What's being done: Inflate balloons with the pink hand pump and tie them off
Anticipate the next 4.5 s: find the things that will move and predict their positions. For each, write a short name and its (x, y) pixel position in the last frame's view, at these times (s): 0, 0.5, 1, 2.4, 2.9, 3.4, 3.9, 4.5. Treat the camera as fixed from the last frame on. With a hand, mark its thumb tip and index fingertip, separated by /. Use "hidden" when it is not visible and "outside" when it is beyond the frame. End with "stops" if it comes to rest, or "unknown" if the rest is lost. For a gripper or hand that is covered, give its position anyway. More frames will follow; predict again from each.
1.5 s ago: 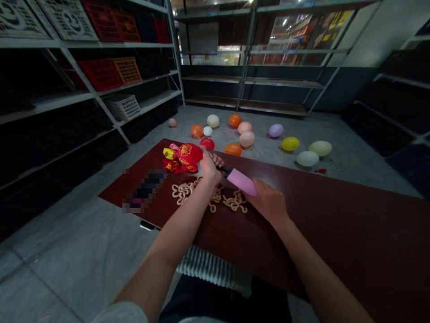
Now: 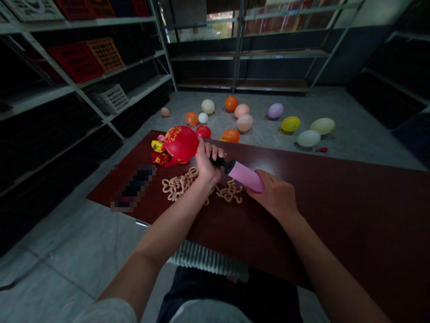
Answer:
red balloon with gold print: (181, 143) (160, 145) (150, 146) (151, 143) (178, 139) (165, 144) (140, 145) (162, 147)
pink hand pump: (243, 174) (244, 171) (259, 169) (254, 172) (245, 176) (237, 170) (259, 169) (250, 174)
left hand: (199, 137)/(207, 157) (179, 135)/(187, 150) (172, 133)/(179, 150) (176, 136)/(177, 150) (206, 139)/(207, 158) (190, 135)/(197, 152) (166, 131)/(174, 147) (187, 137)/(194, 153)
right hand: (249, 185)/(255, 173) (254, 180)/(259, 167) (265, 178)/(271, 165) (261, 182)/(268, 168) (249, 187)/(257, 175) (246, 182)/(253, 166) (268, 178)/(276, 163) (255, 185)/(262, 170)

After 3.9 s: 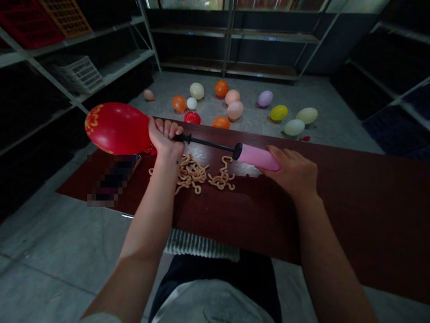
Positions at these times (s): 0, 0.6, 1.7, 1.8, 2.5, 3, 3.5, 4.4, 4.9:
red balloon with gold print: (117, 128) (145, 131) (121, 129) (119, 126) (150, 124) (147, 128) (112, 125) (148, 123) (118, 125)
pink hand pump: (253, 155) (243, 161) (254, 154) (255, 153) (235, 161) (236, 158) (253, 155) (231, 159) (244, 157)
left hand: (150, 113)/(160, 132) (174, 121)/(183, 139) (157, 116)/(163, 131) (154, 115)/(161, 130) (184, 120)/(191, 141) (181, 123)/(185, 139) (152, 114)/(159, 133) (186, 124)/(190, 141) (160, 117)/(164, 134)
right hand: (260, 165)/(268, 149) (247, 172)/(254, 157) (259, 163)/(268, 146) (262, 161)/(271, 144) (237, 175)/(246, 159) (240, 171)/(249, 153) (258, 166)/(267, 149) (235, 172)/(244, 157) (252, 166)/(260, 151)

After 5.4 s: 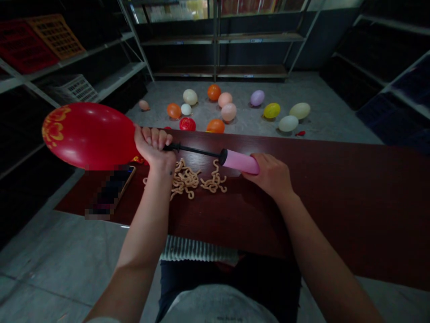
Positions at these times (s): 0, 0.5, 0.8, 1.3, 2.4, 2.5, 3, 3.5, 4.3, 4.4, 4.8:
red balloon with gold print: (89, 136) (127, 132) (131, 134) (100, 147) (134, 139) (128, 141) (87, 144) (109, 135) (121, 143) (113, 145) (102, 149)
pink hand pump: (236, 161) (227, 166) (223, 162) (241, 157) (226, 163) (226, 162) (243, 158) (235, 165) (232, 160) (236, 161) (242, 161)
left hand: (136, 124)/(149, 143) (176, 130)/(184, 151) (172, 131)/(177, 147) (143, 130)/(150, 144) (172, 131)/(179, 148) (167, 132)/(174, 147) (138, 127)/(148, 145) (159, 126)/(172, 149) (160, 131)/(166, 145) (152, 131)/(161, 145) (141, 130)/(152, 146)
right hand: (243, 170)/(250, 159) (230, 177)/(239, 165) (228, 173)/(238, 159) (251, 163)/(258, 151) (231, 171)/(240, 158) (234, 170)/(242, 156) (252, 166)/(260, 151) (237, 175)/(246, 161) (242, 168)/(248, 153) (248, 167)/(253, 152) (249, 167)/(258, 153)

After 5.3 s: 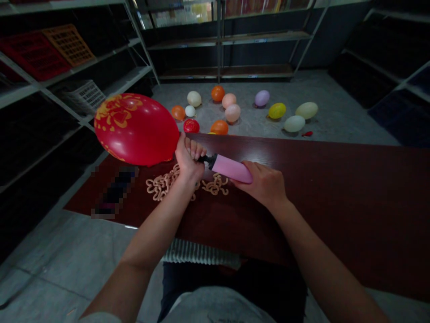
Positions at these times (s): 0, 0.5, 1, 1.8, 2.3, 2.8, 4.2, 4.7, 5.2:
red balloon with gold print: (136, 129) (130, 137) (80, 134) (124, 134) (114, 140) (87, 146) (96, 146) (81, 140) (118, 140)
pink hand pump: (229, 168) (226, 165) (240, 163) (226, 167) (234, 162) (244, 162) (240, 161) (241, 164) (228, 166)
left hand: (182, 132)/(184, 151) (177, 135)/(178, 149) (137, 123)/(147, 143) (177, 130)/(182, 150) (163, 132)/(165, 147) (145, 129)/(151, 147) (152, 133)/(154, 147) (147, 128)/(155, 148) (172, 132)/(181, 153)
right hand: (233, 178)/(243, 165) (232, 175)/(242, 159) (250, 169)/(259, 154) (230, 177)/(239, 163) (243, 169)/(250, 155) (251, 170)/(261, 155) (248, 167)/(257, 153) (243, 174)/(255, 160) (230, 177)/(242, 161)

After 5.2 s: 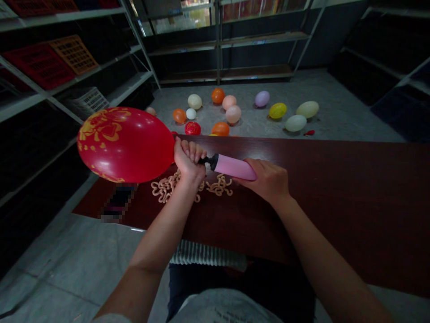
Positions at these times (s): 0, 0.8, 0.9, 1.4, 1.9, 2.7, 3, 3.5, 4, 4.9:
red balloon with gold print: (126, 144) (105, 152) (94, 149) (98, 141) (125, 142) (87, 152) (91, 147) (123, 139) (105, 147) (101, 135)
pink hand pump: (232, 167) (250, 162) (250, 161) (237, 169) (228, 166) (248, 162) (244, 166) (231, 168) (238, 164) (238, 168)
left hand: (177, 135)/(186, 156) (155, 137)/(159, 151) (148, 134)/(155, 151) (163, 132)/(172, 154) (178, 137)/(182, 154) (144, 133)/(154, 151) (142, 131)/(157, 152) (179, 135)/(186, 156) (162, 132)/(169, 152) (147, 131)/(164, 152)
right hand: (234, 178)/(245, 162) (257, 168)/(267, 153) (258, 168)/(268, 152) (239, 178)/(250, 163) (233, 176)/(243, 161) (255, 171)/(265, 154) (246, 177)/(256, 161) (233, 180)/(243, 164) (247, 172)/(255, 156) (241, 180)/(249, 163)

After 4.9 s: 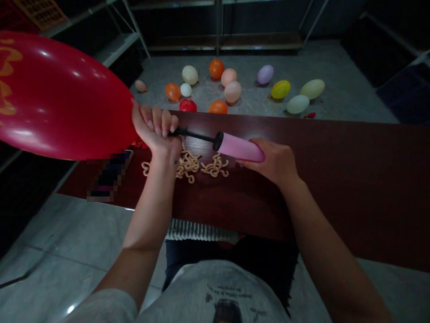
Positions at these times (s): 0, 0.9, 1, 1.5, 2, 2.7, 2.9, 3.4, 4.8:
red balloon with gold print: (62, 99) (67, 119) (58, 122) (38, 131) (70, 106) (65, 124) (59, 135) (29, 130) (53, 139)
pink hand pump: (235, 147) (234, 143) (238, 142) (238, 143) (226, 147) (235, 140) (240, 140) (236, 146) (243, 140)
left hand: (128, 100)/(151, 127) (139, 100)/(155, 126) (132, 102)/(150, 127) (107, 104)/(138, 124) (150, 103)/(174, 127) (134, 102)/(154, 126) (126, 102)/(146, 125) (100, 101)/(137, 124) (121, 111)/(140, 125)
right hand: (238, 161)/(248, 144) (240, 153)/(251, 136) (246, 151)/(256, 135) (242, 153)/(255, 136) (227, 159)/(240, 142) (241, 150)/(253, 133) (247, 148)/(258, 131) (239, 158)/(250, 141) (251, 149)/(263, 133)

